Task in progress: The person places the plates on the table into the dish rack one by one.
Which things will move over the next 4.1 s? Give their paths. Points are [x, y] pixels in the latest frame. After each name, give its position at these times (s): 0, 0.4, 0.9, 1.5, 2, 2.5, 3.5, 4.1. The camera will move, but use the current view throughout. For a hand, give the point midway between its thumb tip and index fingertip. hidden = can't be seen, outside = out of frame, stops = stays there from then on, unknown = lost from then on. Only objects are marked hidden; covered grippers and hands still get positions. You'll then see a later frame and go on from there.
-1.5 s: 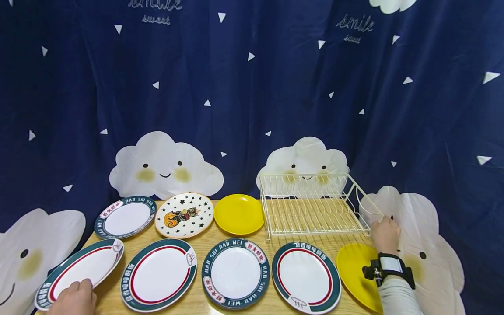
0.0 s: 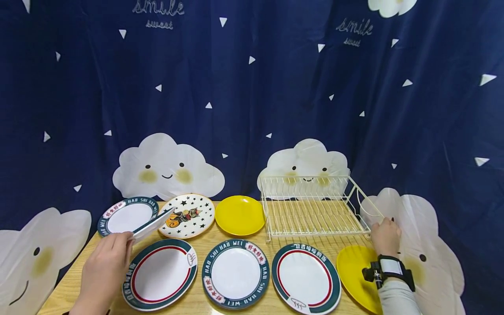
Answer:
white plate with teal rim and red ring: [146, 228] [176, 218] [206, 217] [241, 228] [257, 240] [264, 243] [264, 244] [283, 227]
left hand: [134, 240] [166, 228] [199, 232] [219, 244] [230, 250] [237, 253] [234, 254] [233, 244]
right hand: [385, 222] [385, 223] [385, 223] [384, 222] [354, 209] [308, 231] [294, 240] [314, 226]

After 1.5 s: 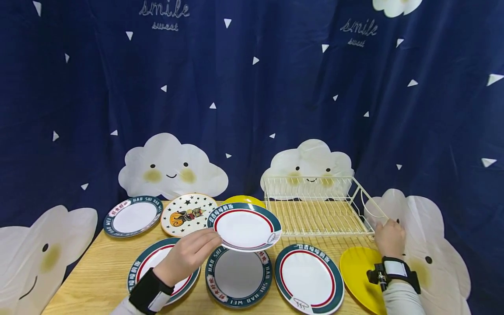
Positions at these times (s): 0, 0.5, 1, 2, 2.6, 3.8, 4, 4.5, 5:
white plate with teal rim and red ring: [244, 227] [260, 239] [266, 243] [267, 244] [286, 227] [365, 214] [370, 213] [375, 212] [383, 201]
left hand: [223, 243] [233, 248] [240, 252] [237, 253] [237, 243] [252, 212] [260, 210] [274, 218] [276, 219]
right hand: [388, 224] [358, 210] [311, 231] [297, 240] [317, 226] [396, 229] [402, 229] [409, 229] [417, 217]

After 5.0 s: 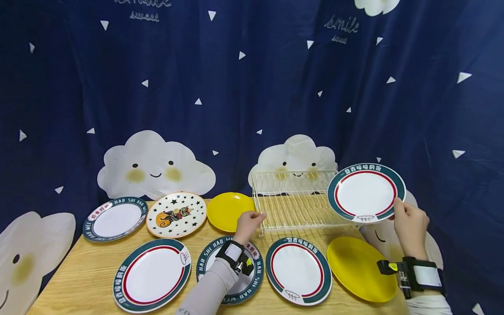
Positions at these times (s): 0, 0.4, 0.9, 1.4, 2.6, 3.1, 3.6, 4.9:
white plate with teal rim and red ring: [366, 193] [367, 184] [361, 184] [354, 191] [350, 198] [348, 198] stops
right hand: [397, 207] [397, 192] [381, 187] [372, 192] [370, 202] [366, 208] [362, 209] [376, 227]

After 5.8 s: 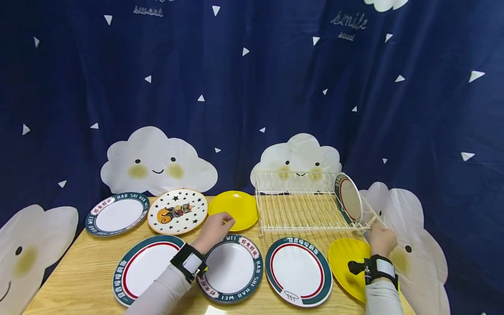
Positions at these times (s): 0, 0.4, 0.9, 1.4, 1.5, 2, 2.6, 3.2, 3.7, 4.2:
cartoon plate with black stars: [178, 212] [178, 212] [178, 212] [178, 211] [178, 211] [177, 211] [175, 208] [174, 205] [182, 205] [193, 201]
left hand: [236, 220] [206, 225] [198, 229] [199, 226] [200, 226] [199, 227] [194, 217] [188, 211] [182, 212] [189, 212]

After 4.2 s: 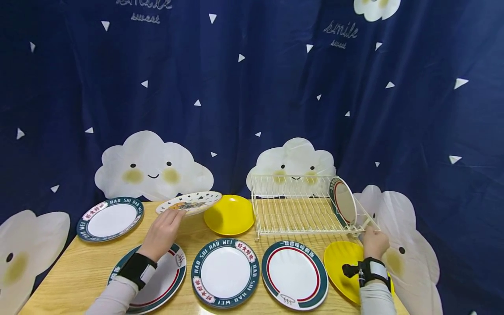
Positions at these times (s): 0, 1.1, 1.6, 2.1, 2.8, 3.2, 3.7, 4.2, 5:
cartoon plate with black stars: [189, 204] [246, 218] [275, 248] [283, 251] [295, 242] [308, 228] [329, 214] [343, 207] [349, 184]
left hand: [185, 215] [232, 233] [254, 259] [258, 267] [263, 257] [262, 243] [257, 223] [261, 222] [261, 221]
right hand: [371, 234] [340, 232] [299, 233] [306, 240] [327, 231] [342, 221] [365, 218] [377, 220] [376, 186]

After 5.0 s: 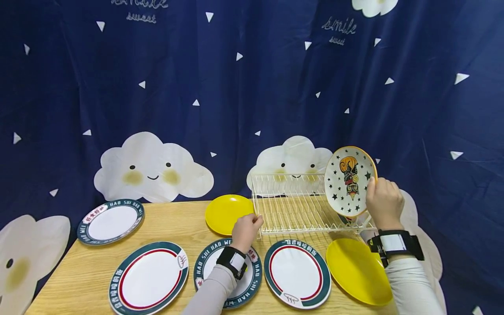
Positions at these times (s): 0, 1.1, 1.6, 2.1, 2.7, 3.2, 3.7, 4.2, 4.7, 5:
cartoon plate with black stars: [350, 182] [338, 197] stops
left hand: [263, 220] [262, 222] [261, 221] [262, 221] [262, 220] [262, 221] [261, 221] [254, 227] [213, 225] [175, 223]
right hand: [377, 184] [353, 193] [349, 195] [349, 200] [368, 214] [372, 234] [368, 230] stops

